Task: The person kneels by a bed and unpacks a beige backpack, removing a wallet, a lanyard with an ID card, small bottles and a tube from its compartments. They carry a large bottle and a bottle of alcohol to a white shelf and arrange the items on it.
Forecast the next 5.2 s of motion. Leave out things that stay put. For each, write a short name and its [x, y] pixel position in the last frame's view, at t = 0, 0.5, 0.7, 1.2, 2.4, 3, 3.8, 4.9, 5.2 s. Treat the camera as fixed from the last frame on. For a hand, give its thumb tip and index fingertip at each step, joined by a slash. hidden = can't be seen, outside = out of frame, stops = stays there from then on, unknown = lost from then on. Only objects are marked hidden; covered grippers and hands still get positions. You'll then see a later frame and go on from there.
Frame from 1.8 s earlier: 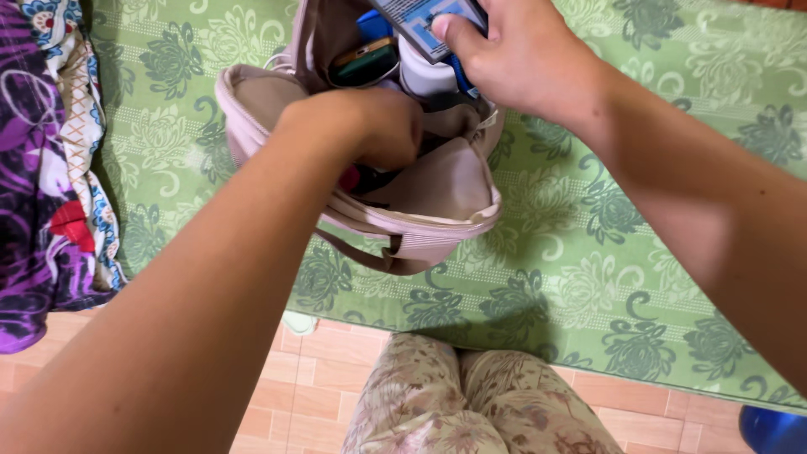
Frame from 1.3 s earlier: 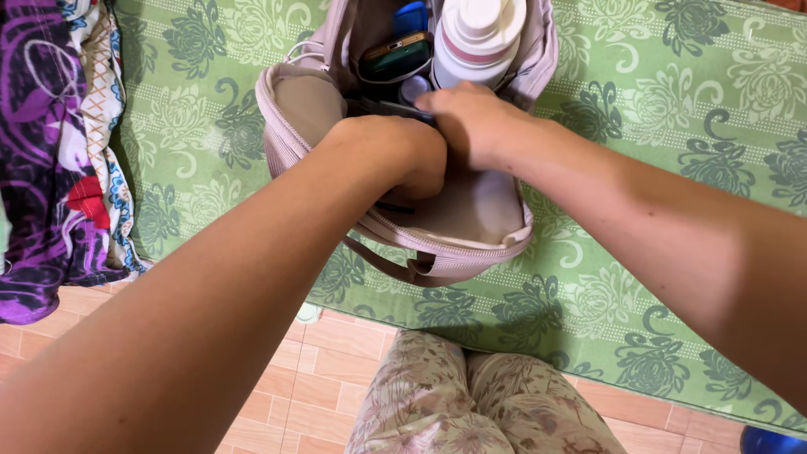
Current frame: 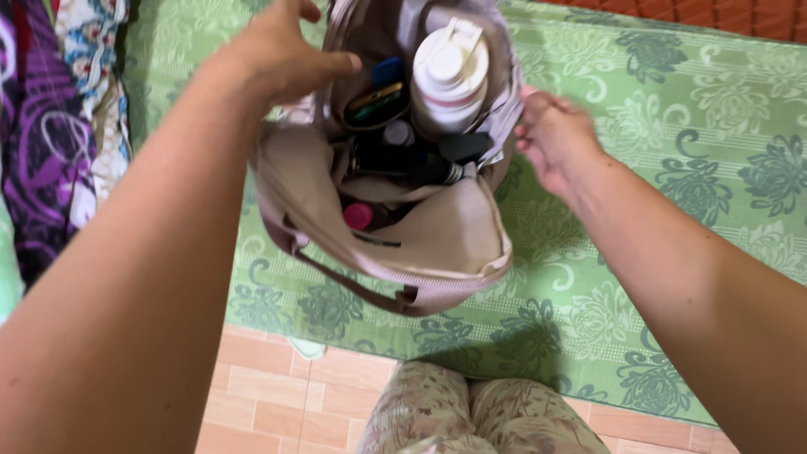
beige-pink backpack with plush keychain: [391, 151] [414, 161] [462, 174] [588, 180] [616, 184] [666, 118] [556, 141] [500, 137] [501, 138]
large white water bottle with pink band: [450, 78] [467, 103] [507, 113] [621, 115] [655, 134] [596, 128] [519, 120] [483, 143] [483, 143]
clear alcohol bottle with pink cap: [361, 216] [376, 230] [413, 245] hidden hidden hidden [547, 91] [525, 93] [525, 93]
left hand: [349, 66]/[315, 23] [310, 87]/[321, 102] [337, 111]/[363, 111] [495, 102]/[484, 72] outside outside/[785, 100] [581, 180]/[581, 193] [398, 162]/[398, 144] [405, 149]/[394, 141]
right hand: [520, 95]/[527, 94] [546, 135]/[546, 106] [598, 134]/[601, 108] [736, 85]/[718, 84] [784, 160]/[733, 192] outside outside [627, 168]/[609, 154] [622, 167]/[601, 157]

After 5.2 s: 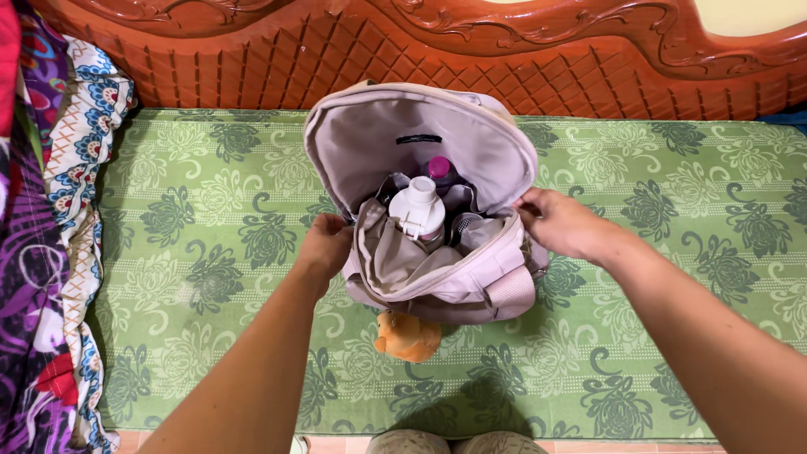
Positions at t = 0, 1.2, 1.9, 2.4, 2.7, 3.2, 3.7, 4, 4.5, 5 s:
beige-pink backpack with plush keychain: [429, 208] [451, 188] [449, 197] [444, 203] [425, 209] [439, 208] [428, 207] [422, 209] [433, 207] [435, 212]
large white water bottle with pink band: [417, 214] [429, 193] hidden hidden hidden hidden hidden hidden hidden hidden
left hand: [353, 228]/[344, 223] [335, 161]/[337, 171] [331, 119]/[332, 121] [343, 172]/[340, 157] [299, 169]/[298, 150] [488, 147]/[507, 110] [563, 144]/[565, 142] [549, 135]/[543, 125] [453, 136]/[445, 135] [333, 207]/[307, 147]
right hand: [521, 218]/[506, 213] [586, 105]/[575, 131] [363, 151]/[354, 136] [367, 137]/[383, 136] [480, 101]/[491, 112] [561, 173]/[552, 168] [591, 157]/[575, 134] [551, 157]/[540, 150] [541, 152]/[533, 141] [542, 166]/[528, 131]

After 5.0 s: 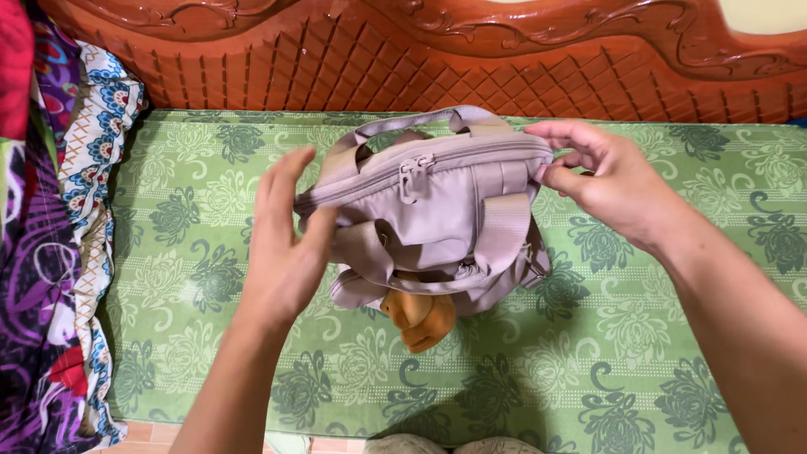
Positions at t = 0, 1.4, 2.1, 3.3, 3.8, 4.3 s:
beige-pink backpack with plush keychain: [435, 214] [569, 169] [548, 176] [534, 177] stops
left hand: [334, 205]/[312, 148] [475, 157]/[484, 101] [563, 149]/[553, 129] [351, 249]/[349, 229] [436, 193]/[424, 165] [544, 144]/[523, 134]
right hand: [540, 173]/[527, 139] [701, 151]/[696, 121] [568, 130]/[583, 141] [658, 249]/[641, 249] [656, 180]/[655, 170] [552, 124]/[563, 126]

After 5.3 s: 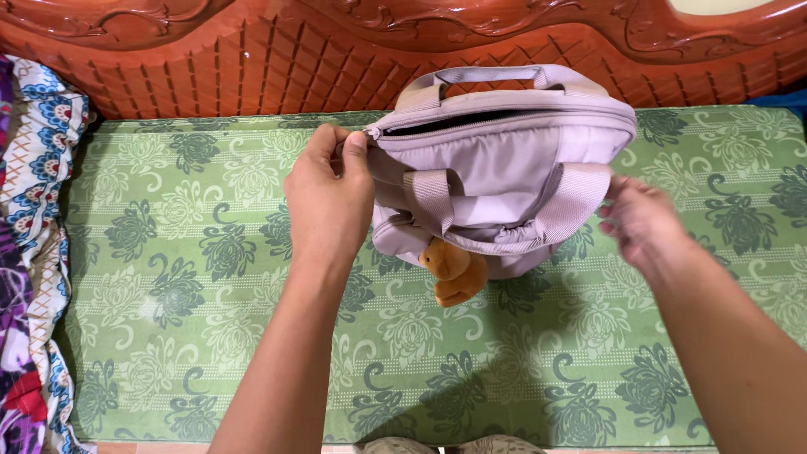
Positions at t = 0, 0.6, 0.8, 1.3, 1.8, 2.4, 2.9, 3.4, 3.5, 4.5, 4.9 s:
beige-pink backpack with plush keychain: [494, 174] [496, 165] [497, 164] [486, 180] [485, 174] [473, 171] [485, 177] [476, 193] [477, 196] [482, 192] [474, 192]
large white water bottle with pink band: hidden hidden [434, 180] [434, 180] [434, 180] [434, 180] [434, 180] [434, 180] [434, 180] [436, 187] [460, 161]
left hand: [358, 135]/[356, 154] [364, 147]/[370, 151] [359, 169]/[360, 178] [362, 182]/[347, 188] [578, 178]/[565, 140] [579, 240]/[585, 189] [564, 279]/[602, 225] [457, 337]/[482, 241] [432, 301]/[462, 229] [443, 290]/[470, 270] [475, 295]/[447, 232]
right hand: [604, 172]/[603, 179] [449, 185]/[449, 148] [454, 218]/[453, 202] [463, 260]/[462, 245] [601, 167]/[587, 149] [568, 194]/[551, 181] [549, 187]/[555, 177] [564, 193]/[574, 206] [531, 185]/[519, 175] [431, 220]/[435, 149] [457, 179]/[476, 104]

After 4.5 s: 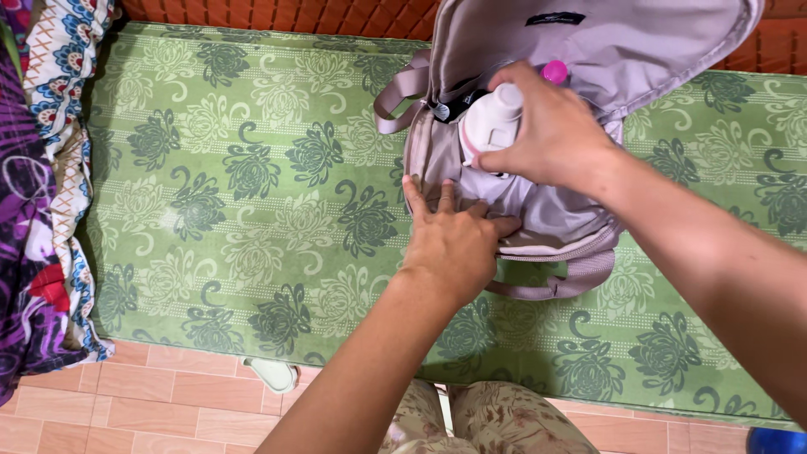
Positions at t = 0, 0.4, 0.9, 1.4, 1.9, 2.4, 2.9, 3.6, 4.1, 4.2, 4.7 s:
beige-pink backpack with plush keychain: [542, 139] [540, 134] [559, 146] [559, 146] [537, 140] [528, 140] [544, 149] [540, 151] [537, 146] [543, 140] [525, 136]
large white water bottle with pink band: [492, 126] [543, 87] [511, 71] [512, 82] [599, 54] [592, 84] [623, 82] [551, 105] [582, 66] [582, 56] [539, 60]
left hand: [482, 239]/[512, 223] [524, 244]/[497, 177] [540, 154]/[457, 23] [536, 152]/[471, 35] [444, 213]/[433, 141] [444, 176]/[412, 157] [450, 173]/[425, 126] [431, 147]/[427, 147] [477, 166]/[406, 164] [492, 163]/[418, 186] [483, 194]/[461, 204]
right hand: [482, 162]/[500, 81] [538, 106]/[584, 11] [501, 119]/outside [477, 134]/outside [605, 53]/outside [601, 93]/outside [659, 109]/[695, 1] [591, 180]/[594, 21] [618, 59]/outside [621, 38]/outside [583, 9]/outside

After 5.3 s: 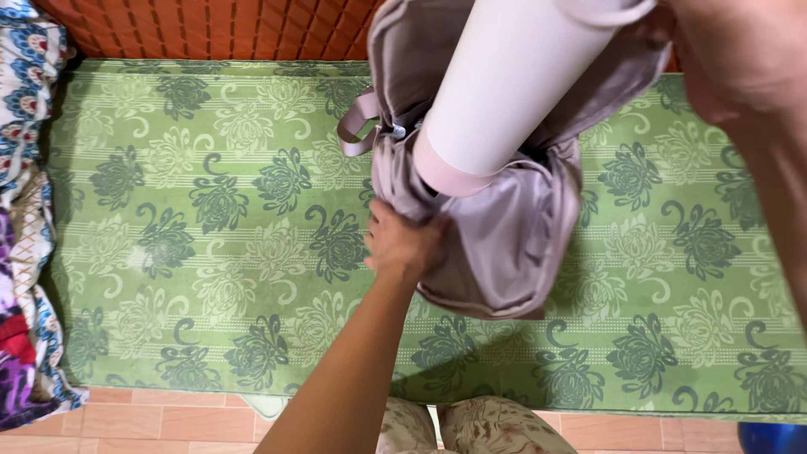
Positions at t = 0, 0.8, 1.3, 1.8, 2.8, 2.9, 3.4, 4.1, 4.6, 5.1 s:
large white water bottle with pink band: [511, 76] [265, 125] [273, 150] [282, 160] outside outside hidden hidden hidden hidden
clear alcohol bottle with pink cap: hidden hidden [503, 103] [506, 110] [134, 275] [34, 364] outside hidden hidden hidden
left hand: [448, 216]/[377, 193] [363, 167]/[253, 128] [353, 193]/[252, 166] [356, 208]/[263, 185] [96, 361]/outside outside unknown
right hand: [566, 27]/[587, 5] [473, 105]/[470, 82] [492, 141]/[504, 78] [505, 114]/[498, 89] [79, 247]/[24, 192] outside unknown

